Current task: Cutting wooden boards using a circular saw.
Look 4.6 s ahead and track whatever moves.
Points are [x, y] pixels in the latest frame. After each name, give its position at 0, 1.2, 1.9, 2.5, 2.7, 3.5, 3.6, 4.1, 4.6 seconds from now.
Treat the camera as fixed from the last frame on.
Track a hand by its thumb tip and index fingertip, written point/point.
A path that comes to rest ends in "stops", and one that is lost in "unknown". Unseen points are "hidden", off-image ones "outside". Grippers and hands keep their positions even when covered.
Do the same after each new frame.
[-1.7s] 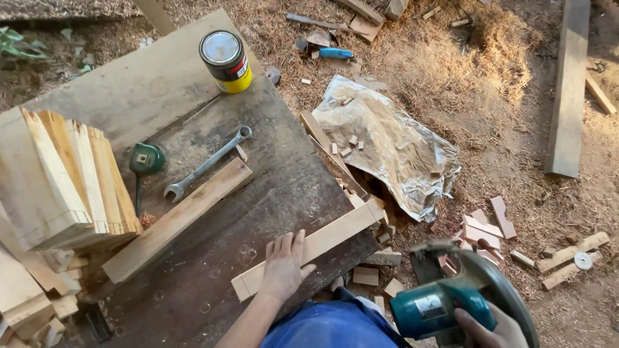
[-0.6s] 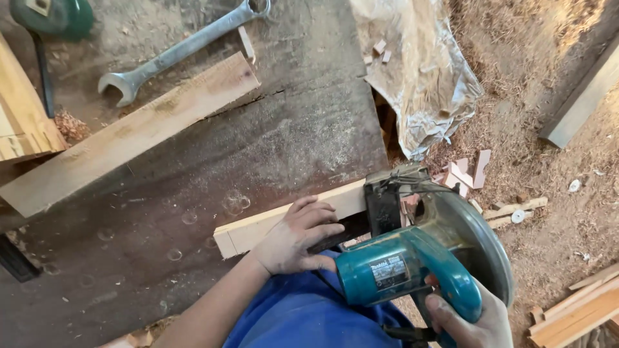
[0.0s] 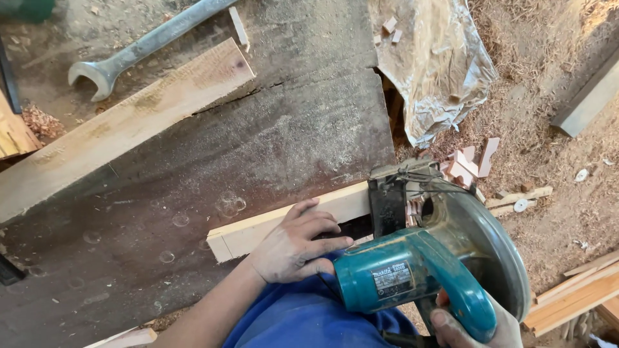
left hand: [335, 277]/[349, 243] [333, 271]/[350, 242] [331, 271]/[350, 240] [331, 270]/[350, 239] [331, 271]/[350, 239] [330, 270]/[350, 238] [329, 269]/[350, 238] stops
right hand: [435, 317]/[448, 300] [432, 309]/[447, 297] [432, 311]/[446, 297] [431, 310]/[446, 296] [431, 307]/[445, 296] [432, 303]/[445, 293] [434, 305]/[446, 293] [433, 303]/[445, 290] [433, 302]/[445, 288]

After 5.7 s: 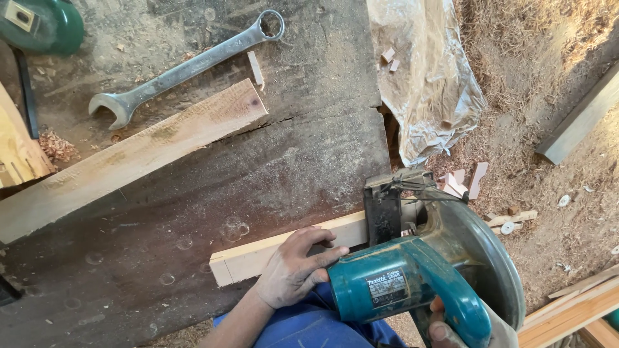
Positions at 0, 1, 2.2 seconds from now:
teal circular saw: [427, 266] [427, 261] [465, 254]
pale wooden board with pencil marks: [315, 241] [317, 241] [310, 255]
left hand: [329, 282]/[345, 249] [328, 275]/[343, 245] [318, 249]/[318, 215]
right hand: [430, 317]/[443, 304] [433, 314]/[445, 298] [470, 309]/[467, 267]

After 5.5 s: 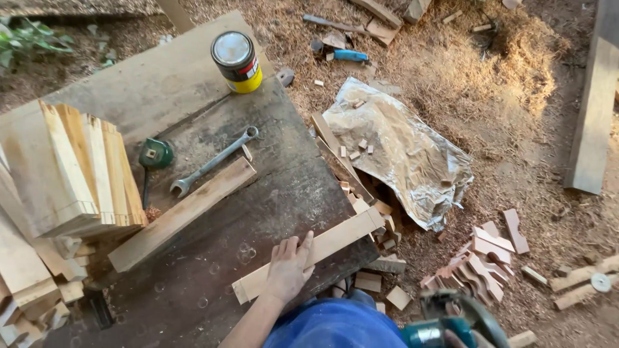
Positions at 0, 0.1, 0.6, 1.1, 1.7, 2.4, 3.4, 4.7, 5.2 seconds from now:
teal circular saw: hidden hidden [397, 261] [386, 251] [395, 258] [393, 255] stops
pale wooden board with pencil marks: [309, 254] [311, 255] [302, 253] [292, 250] [295, 246] stops
left hand: [313, 269]/[309, 232] [320, 271]/[313, 233] [325, 279]/[319, 240] [317, 288]/[316, 249] [310, 280]/[316, 253] [305, 271]/[320, 252] stops

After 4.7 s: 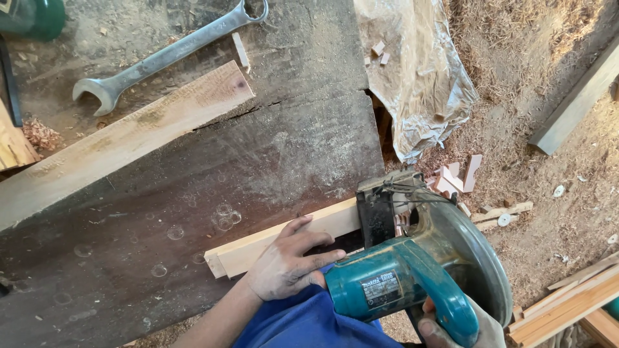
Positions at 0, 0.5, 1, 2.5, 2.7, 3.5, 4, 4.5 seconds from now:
teal circular saw: [419, 268] [419, 266] [418, 264] [416, 256] [415, 256] [414, 251] [414, 248] [414, 244]
left hand: [326, 288]/[342, 256] [325, 287]/[342, 254] [323, 285]/[341, 252] [315, 281]/[337, 246] [318, 279]/[336, 245] [316, 276]/[330, 240] [315, 273]/[329, 239] [314, 266]/[328, 236]
right hand: [423, 320]/[435, 306] [423, 319]/[435, 304] [422, 314]/[435, 302] [418, 304]/[433, 291] [419, 306]/[433, 290] [417, 303]/[431, 286] [415, 298]/[430, 282] [417, 296]/[430, 276]

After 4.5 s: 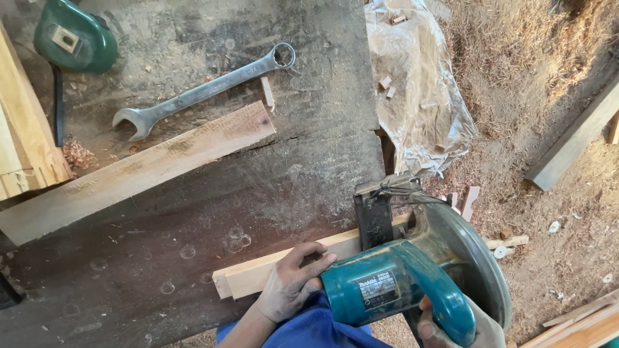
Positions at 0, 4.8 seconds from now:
teal circular saw: [416, 269] [407, 319]
wooden board with a dark knot: [138, 173] [333, 256]
left hand: [321, 285]/[335, 256] [343, 273]/[356, 238]
right hand: [419, 320]/[431, 301] [428, 331]/[429, 316]

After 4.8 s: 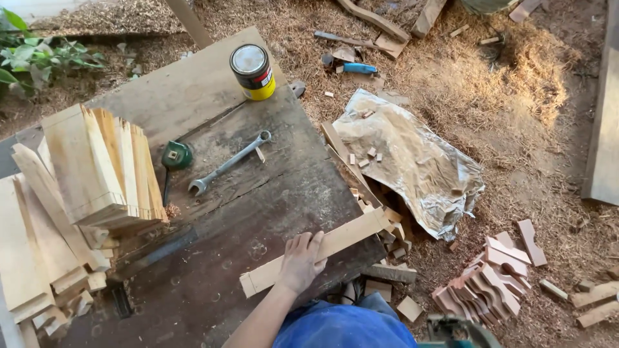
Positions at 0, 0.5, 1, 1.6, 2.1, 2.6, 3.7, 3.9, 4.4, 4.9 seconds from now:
teal circular saw: [459, 335] [450, 287] [400, 264] [393, 257] [397, 258] [397, 257] [400, 258] [395, 255] [394, 253] [391, 251]
wooden board with a dark knot: [315, 252] [315, 254] [310, 260] [305, 251] stops
left hand: [325, 262]/[320, 232] [341, 278]/[331, 242] [334, 288]/[329, 247] [326, 284]/[326, 249] [321, 281]/[324, 254] [318, 278]/[325, 258] [317, 273]/[326, 256] stops
right hand: [484, 341]/[482, 327] [452, 307]/[456, 295] [404, 281]/[411, 272] [402, 282]/[408, 274] [402, 288]/[414, 280] [402, 287]/[415, 280] [407, 291]/[420, 281] [400, 286]/[414, 277] [399, 283]/[412, 275] [396, 281]/[410, 272]

